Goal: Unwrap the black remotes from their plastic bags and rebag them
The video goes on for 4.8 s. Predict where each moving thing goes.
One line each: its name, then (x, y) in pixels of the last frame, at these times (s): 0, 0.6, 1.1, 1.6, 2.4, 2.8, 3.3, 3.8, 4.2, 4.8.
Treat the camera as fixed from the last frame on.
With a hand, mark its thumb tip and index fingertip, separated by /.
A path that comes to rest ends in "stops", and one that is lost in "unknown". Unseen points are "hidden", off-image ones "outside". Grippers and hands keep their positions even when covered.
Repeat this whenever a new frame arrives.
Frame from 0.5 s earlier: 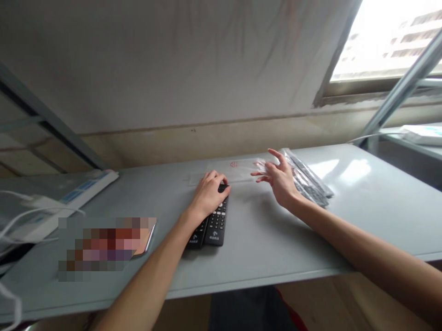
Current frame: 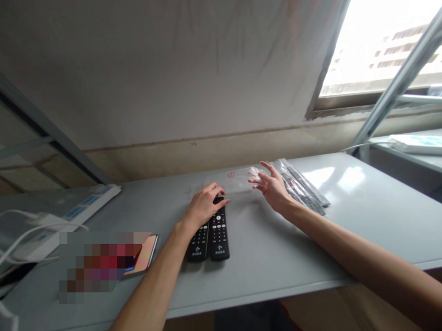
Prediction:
black remote control: (219, 230) (219, 230) (219, 230) (219, 230) (212, 221) stops
black remote control: (299, 194) (299, 194) (299, 194) (299, 194) (299, 194) (299, 194) (283, 189) (261, 165) (228, 175) (233, 166)
clear plastic bag: (238, 179) (228, 185) (225, 187) (225, 179) stops
clear plastic bag: (297, 191) (297, 191) (297, 191) (297, 191) (297, 191) (297, 191) (279, 183) (256, 159) (220, 171) (226, 166)
left hand: (228, 200)/(224, 197) (219, 190)/(222, 184) (216, 194)/(218, 186) (215, 189)/(214, 178) (207, 194)/(216, 184) (208, 195)/(218, 189) (207, 196)/(217, 188) (209, 197)/(218, 188) (192, 171)/(207, 175) (200, 172)/(206, 174)
right hand: (257, 173)/(261, 162) (243, 175)/(251, 163) (234, 196)/(228, 183) (231, 196)/(225, 186) (222, 214)/(213, 212) (269, 193)/(259, 176) (286, 205)/(285, 190) (264, 187)/(260, 164) (237, 191)/(237, 175) (257, 168)/(251, 175)

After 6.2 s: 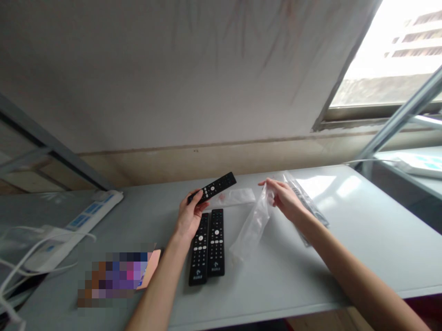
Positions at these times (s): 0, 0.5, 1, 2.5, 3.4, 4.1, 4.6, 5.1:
black remote control: (212, 188) (212, 189) (198, 181) (201, 185) (247, 218) (233, 245) stops
clear plastic bag: (253, 223) (244, 240) (241, 201) (224, 197) stops
left hand: (204, 191)/(199, 192) (204, 192)/(198, 192) (187, 189)/(186, 190) (200, 191)/(195, 185) (209, 192)/(215, 207) (222, 207)/(219, 221) (222, 208)/(221, 220) (223, 210)/(221, 219)
right hand: (264, 179)/(259, 187) (254, 192)/(250, 192) (267, 180)/(269, 181) (238, 202)/(230, 188) (243, 196)/(252, 207) (229, 221)/(245, 237) (254, 206)/(254, 216) (300, 232)/(300, 219)

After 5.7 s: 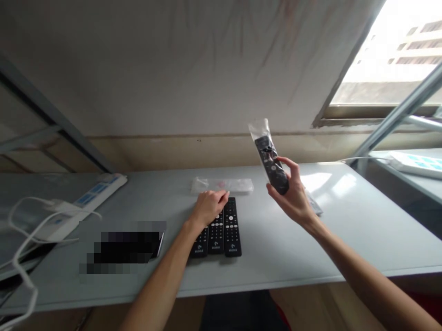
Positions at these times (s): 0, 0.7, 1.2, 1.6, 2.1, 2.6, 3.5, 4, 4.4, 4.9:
black remote control: (271, 165) (244, 181) (248, 186) (247, 184) (238, 187) (241, 187) (223, 173) (204, 177) (206, 177) (207, 178)
clear plastic bag: (268, 156) (238, 175) (242, 184) (241, 183) (231, 185) (238, 187) (286, 135) (236, 175) (239, 178) (237, 184)
left hand: (227, 194)/(224, 203) (232, 194)/(218, 165) (227, 184)/(208, 160) (220, 181)/(214, 167) (219, 181)/(216, 179) (215, 176)/(215, 180) (214, 178)/(212, 179) (212, 183)/(210, 175) (214, 181)/(214, 169) (217, 183)/(212, 171)
right hand: (268, 187)/(276, 161) (249, 192)/(258, 191) (259, 183)/(259, 192) (267, 175)/(260, 185) (259, 183)/(248, 182) (264, 181)/(274, 197) (326, 112)/(312, 129) (256, 178)/(258, 175) (255, 183)/(261, 172) (250, 185)/(255, 168)

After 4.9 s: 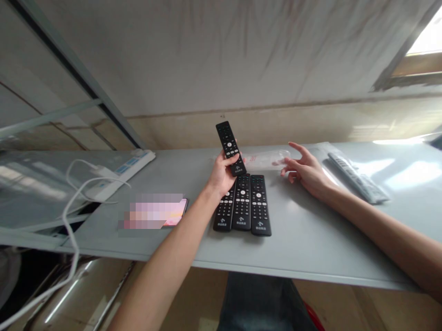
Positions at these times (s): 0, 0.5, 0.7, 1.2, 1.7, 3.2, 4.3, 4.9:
black remote control: (231, 149) (228, 150) (228, 151) (266, 171) (281, 190) (277, 203) stops
black remote control: (356, 177) (356, 177) (356, 177) (356, 177) (356, 177) (350, 176) (269, 161) (272, 155)
clear plastic bag: (352, 174) (352, 174) (352, 174) (352, 174) (352, 174) (345, 171) (259, 157) (262, 154)
left hand: (242, 156)/(236, 142) (240, 159)/(234, 142) (238, 159)/(233, 142) (277, 180)/(266, 191) (264, 172)/(251, 189) (262, 181)/(254, 192) (255, 151)/(257, 154) (235, 142)/(245, 143)
right hand: (282, 159)/(287, 144) (279, 164)/(283, 153) (281, 162)/(292, 152) (275, 162)/(277, 174) (274, 174)/(284, 178) (336, 179)/(346, 163) (281, 166)/(288, 141) (301, 148)/(297, 163)

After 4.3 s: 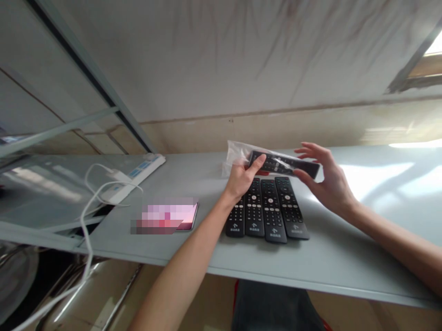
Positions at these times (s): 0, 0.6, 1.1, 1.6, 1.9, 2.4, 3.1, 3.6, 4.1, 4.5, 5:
black remote control: (283, 165) (284, 159) (288, 159) (293, 157) (291, 150) (277, 142) (236, 149) (233, 151) (232, 158) (230, 155) (201, 152)
clear plastic bag: (274, 161) (276, 157) (281, 158) (290, 158) (292, 148) (304, 113) (287, 151) (296, 147) (285, 141) (269, 156) (264, 163)
left hand: (268, 155)/(269, 157) (247, 146)/(256, 147) (237, 146)/(254, 149) (255, 152)/(256, 155) (260, 160)/(254, 158) (257, 155)/(259, 151) (243, 151)/(243, 148) (242, 151)/(237, 149) (241, 156)/(234, 157) (238, 152)/(233, 151) (212, 153)/(203, 153)
right hand: (294, 170)/(301, 144) (315, 152)/(310, 167) (323, 147)/(318, 166) (329, 139)/(324, 159) (329, 121)/(331, 145) (334, 55)/(325, 91) (314, 150)/(318, 154) (324, 142)/(329, 147) (309, 156)/(303, 154) (299, 155)/(302, 160) (300, 157)/(303, 153)

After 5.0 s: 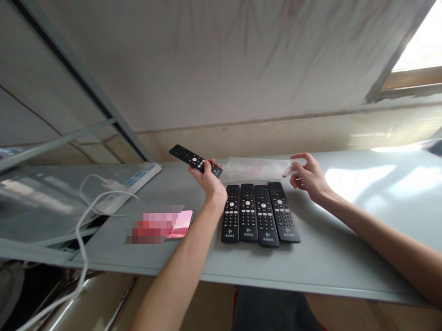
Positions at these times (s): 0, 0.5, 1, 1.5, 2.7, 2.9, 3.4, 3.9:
black remote control: (195, 161) (222, 162) (221, 163) (224, 158) (323, 204) (309, 209) (300, 208) (299, 210)
left hand: (207, 161)/(198, 162) (230, 160)/(224, 160) (228, 163)/(224, 162) (233, 158)/(229, 160) (279, 204)/(278, 189) (279, 204)/(277, 194) (278, 203)/(277, 193) (275, 203)/(277, 193)
right hand: (289, 163)/(292, 159) (283, 164)/(289, 154) (278, 178)/(269, 172) (281, 174)/(274, 162) (294, 183)/(305, 187) (292, 187)/(315, 198) (286, 189)/(317, 210) (282, 190)/(317, 204)

